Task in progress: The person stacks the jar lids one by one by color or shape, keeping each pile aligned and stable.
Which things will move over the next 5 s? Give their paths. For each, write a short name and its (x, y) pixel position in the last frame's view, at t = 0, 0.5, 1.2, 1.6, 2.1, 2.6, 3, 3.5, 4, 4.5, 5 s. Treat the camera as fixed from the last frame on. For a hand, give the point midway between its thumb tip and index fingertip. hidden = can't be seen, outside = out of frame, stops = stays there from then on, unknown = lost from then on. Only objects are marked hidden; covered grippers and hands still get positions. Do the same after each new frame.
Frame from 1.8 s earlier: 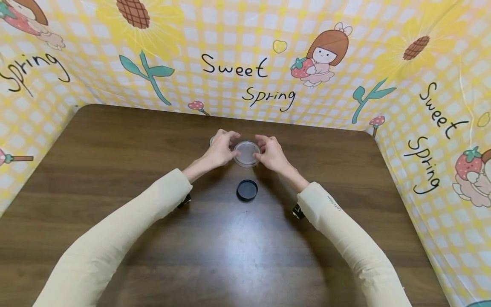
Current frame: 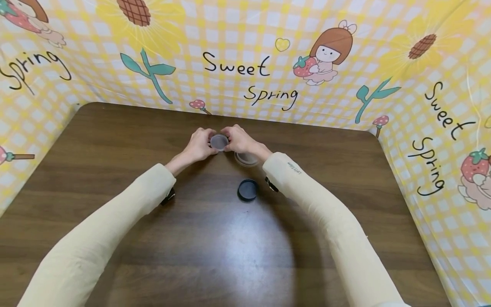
small translucent jar lid: (219, 142) (218, 141) (218, 140) (219, 139) (219, 137) (223, 138) (227, 140) (236, 143) (246, 146) (249, 148) (249, 150)
left hand: (209, 142) (209, 142) (208, 141) (208, 140) (208, 139) (213, 140) (217, 141) (226, 143) (235, 146) (240, 147) (239, 149)
right hand: (215, 141) (214, 141) (214, 140) (214, 139) (214, 137) (218, 139) (222, 141) (231, 143) (241, 146) (244, 148) (243, 149)

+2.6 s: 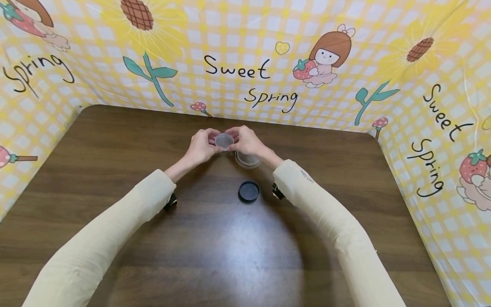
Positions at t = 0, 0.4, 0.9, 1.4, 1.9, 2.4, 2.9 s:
small translucent jar lid: (224, 140) (228, 142) (237, 145) (247, 148) (250, 150) stops
left hand: (214, 141) (218, 143) (227, 145) (236, 148) (240, 149) stops
right hand: (219, 141) (223, 142) (231, 145) (241, 148) (245, 149) stops

